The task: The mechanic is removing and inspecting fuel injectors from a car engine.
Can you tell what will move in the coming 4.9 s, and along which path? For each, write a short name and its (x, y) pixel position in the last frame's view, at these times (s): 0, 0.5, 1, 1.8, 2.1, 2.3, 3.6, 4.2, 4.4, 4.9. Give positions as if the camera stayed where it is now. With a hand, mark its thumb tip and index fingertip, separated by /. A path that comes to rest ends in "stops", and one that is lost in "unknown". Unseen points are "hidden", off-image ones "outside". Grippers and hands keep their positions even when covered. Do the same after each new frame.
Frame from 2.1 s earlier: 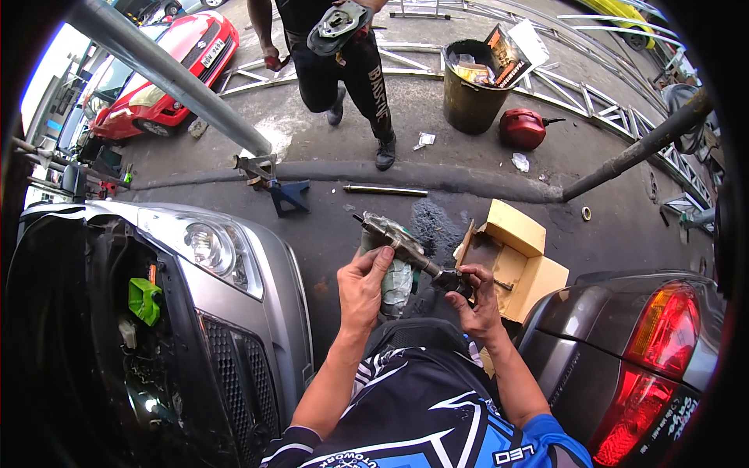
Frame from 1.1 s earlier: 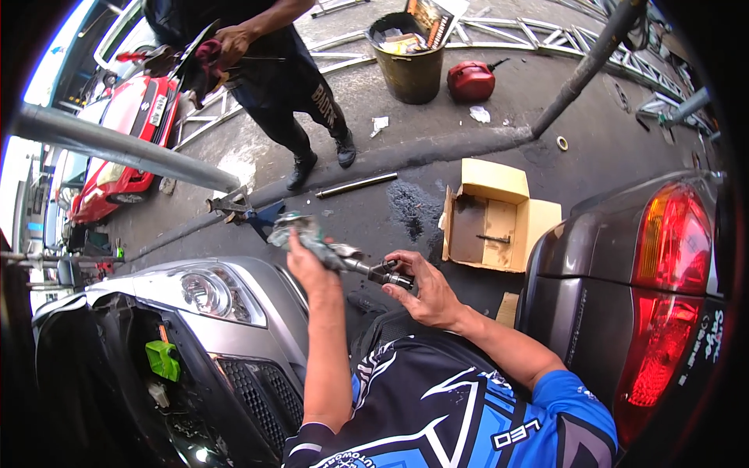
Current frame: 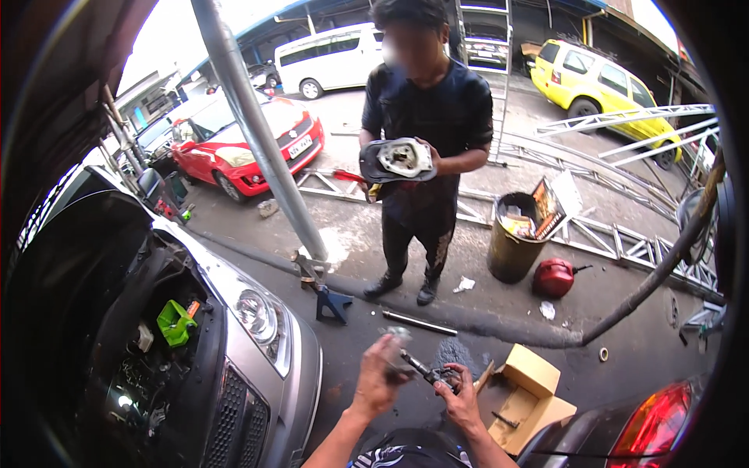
metal fuel injector: (424, 370) (392, 394) (373, 380) (389, 390) hidden hidden (373, 348) (372, 352) (373, 351) (380, 352)
gray-green rag: (393, 349) (377, 391) (326, 366) (374, 387) (376, 387) (374, 382) (359, 381) (365, 387) (364, 387) (369, 386)
left hand: (405, 372)/(393, 341) (366, 387)/(375, 375) (322, 366)/(324, 351) (372, 404)/(366, 381) (373, 399)/(365, 384) (373, 396)/(365, 379) (363, 367)/(373, 353) (352, 350)/(377, 355) (354, 348)/(377, 353) (366, 350)/(382, 352)
right hand: (436, 384)/(446, 367) (389, 401)/(395, 378) (390, 390)/(394, 370) (381, 392)/(382, 371) (383, 391)/(380, 370) (380, 386)/(382, 367) (379, 369)/(378, 358) (379, 371)/(381, 358) (380, 372)/(381, 357) (385, 376)/(389, 359)

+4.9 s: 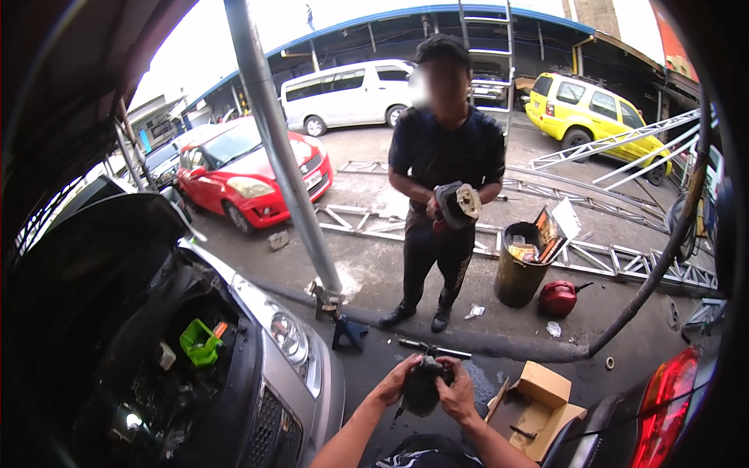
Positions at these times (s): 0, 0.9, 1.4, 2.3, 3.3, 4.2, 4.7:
metal fuel injector: (429, 357) (423, 358) (412, 352) (426, 387) (422, 390) (420, 387) (409, 379)
gray-green rag: (421, 388) (420, 397) (426, 397) (472, 395) (446, 401) (437, 397) (422, 394)
left hand: (417, 356)/(429, 358) (428, 363)/(433, 364) (418, 351)/(422, 356) (431, 395)/(425, 393) (428, 398)/(422, 381) (421, 396)/(423, 375) (412, 388)/(409, 359)
right hand: (436, 377)/(440, 360) (424, 393)/(419, 386) (446, 383)/(443, 374) (496, 373)/(477, 374) (452, 382)/(440, 383) (449, 376)/(443, 373) (425, 377)/(417, 375)

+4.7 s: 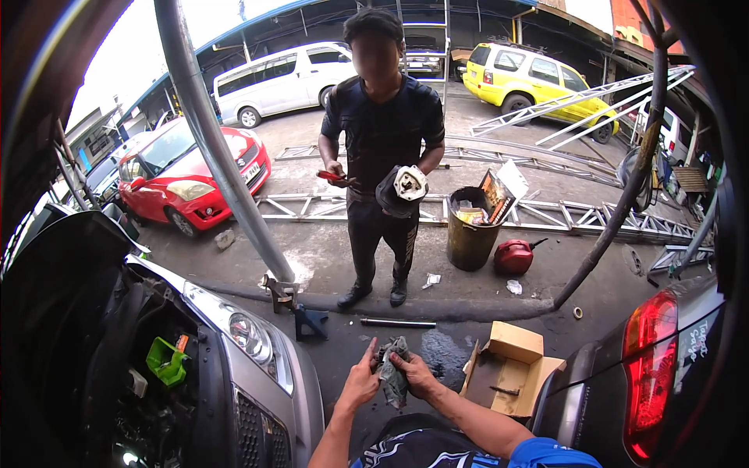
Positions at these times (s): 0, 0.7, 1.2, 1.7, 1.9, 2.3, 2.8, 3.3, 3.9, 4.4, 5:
metal fuel injector: (378, 359) (320, 371) (268, 444) outside outside outside outside hidden hidden hidden (381, 354)
gray-green rag: (394, 372) (349, 396) (296, 457) outside outside outside outside outside outside (286, 459) (374, 380)
bent metal wire pick: hidden hidden hidden hidden hidden hidden hidden hidden hidden (395, 405) (500, 392)
left hand: (383, 368)/(374, 339) (325, 379)/(305, 365) (286, 441)/(253, 450) outside outside outside outside outside outside (286, 447)/(280, 444) (380, 367)/(372, 364)
right hand: (393, 355)/(385, 354) (342, 359)/(314, 369) (274, 432)/(266, 446) (182, 436)/(186, 433) (119, 394)/(120, 388) (99, 371)/(101, 369) (102, 372)/(104, 369) (103, 376)/(104, 377) (141, 399)/(136, 394) (393, 397)/(384, 395) (497, 385)/(487, 385)

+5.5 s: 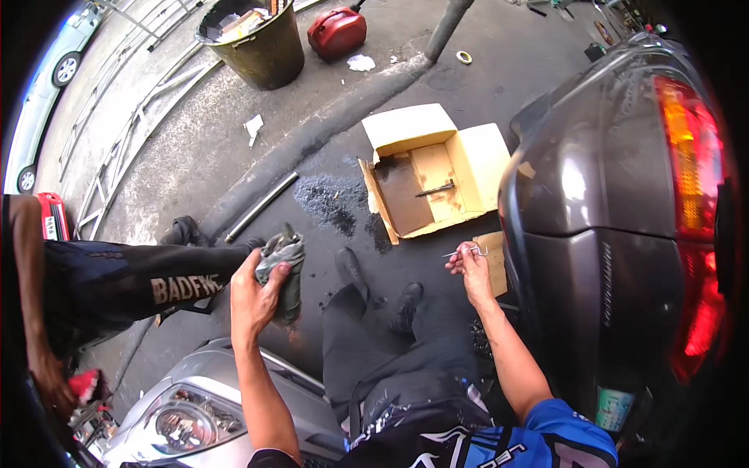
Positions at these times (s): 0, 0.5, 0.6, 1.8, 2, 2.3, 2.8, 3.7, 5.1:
metal fuel injector: (281, 238) (342, 202) (344, 201) (354, 222) (360, 221) (358, 222) (352, 224) (359, 221) (359, 211)
gray-green rag: (282, 273) (338, 223) (340, 222) (372, 217) (372, 224) (376, 226) (382, 222) (381, 244) (359, 231)
bent metal wire pick: (467, 252) (407, 207) (401, 201) (398, 206) (392, 217) (390, 221) (400, 211) (395, 233) (375, 222)
left hand: (286, 262)/(268, 258) (354, 212)/(335, 208) (355, 212)/(337, 207) (370, 229)/(352, 212) (374, 224)/(355, 211) (376, 225)/(356, 217) (373, 228)/(352, 215) (376, 225)/(360, 208) (367, 212)/(351, 196)
right hand: (465, 245)/(456, 251) (401, 205)/(398, 205) (396, 199)/(392, 199) (386, 198)/(376, 196) (380, 208)/(370, 203) (380, 210)/(372, 205) (387, 202)/(380, 197) (382, 225)/(371, 217) (363, 220)/(353, 212)

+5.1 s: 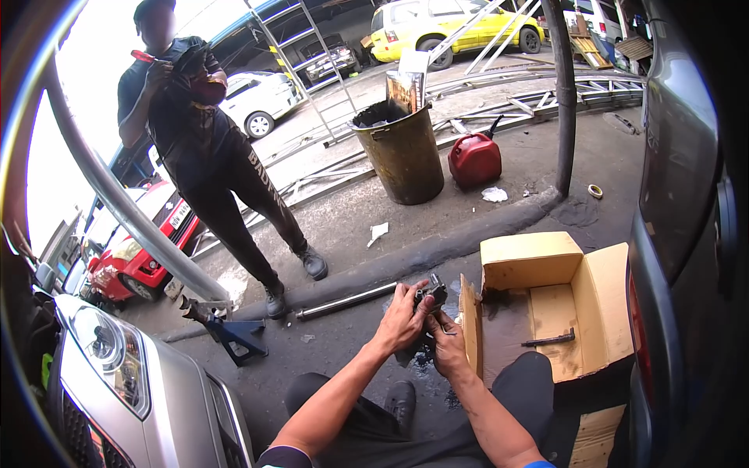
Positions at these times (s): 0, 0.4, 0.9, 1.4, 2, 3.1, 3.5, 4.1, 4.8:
metal fuel injector: (426, 298) (428, 303) (431, 308) (429, 300) (403, 299) (417, 330) (404, 326) (418, 325) (424, 336)
gray-green rag: (419, 332) (426, 334) (435, 333) (436, 328) (404, 324) (415, 345) (407, 345) (416, 347) (420, 358)
bent metal wire pick: (445, 329) (443, 330) (449, 327) (454, 324) (471, 326) (495, 318) (478, 317) (493, 320) (480, 330)
left hand: (434, 298)/(423, 280) (428, 297)/(431, 288) (448, 311)/(431, 286) (448, 304)/(426, 286) (376, 279)/(408, 301) (405, 295)/(430, 323) (390, 293)/(420, 309) (406, 294)/(429, 327) (416, 304)/(438, 334)
right hand: (428, 316)/(422, 306) (425, 320)/(422, 312) (438, 316)/(433, 305) (440, 316)/(433, 301) (464, 310)/(444, 287) (466, 315)/(466, 309) (456, 316)/(456, 310) (464, 322)/(459, 318) (459, 317)/(454, 312)

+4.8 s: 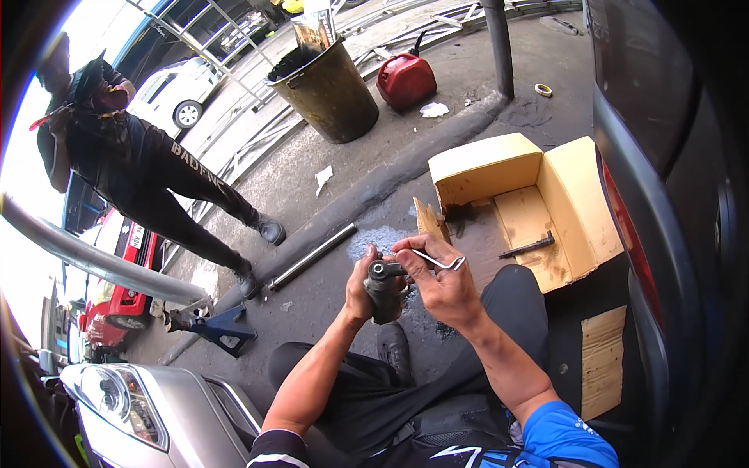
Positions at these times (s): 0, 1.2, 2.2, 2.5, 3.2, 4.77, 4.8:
metal fuel injector: (382, 277) (389, 248) (395, 236) (400, 251) (408, 249) (397, 249) (398, 248)
gray-green rag: (385, 302) (394, 293) (408, 280) (420, 285) (419, 283) (414, 293) (413, 293)
bent metal wire pick: (435, 261) (417, 266) (455, 261) (459, 255) (455, 256) (460, 238) (458, 238)
left hand: (363, 245)/(397, 271) (369, 241)/(400, 244) (377, 241)/(405, 243) (410, 248)/(405, 238) (424, 259)/(402, 236) (411, 242)/(408, 242) (408, 240)/(406, 243)
right hand: (405, 252)/(399, 247) (393, 257)/(403, 246) (423, 236)/(420, 235) (428, 230)/(423, 231) (427, 234)/(420, 234) (429, 236)/(426, 227) (428, 236)/(426, 228)

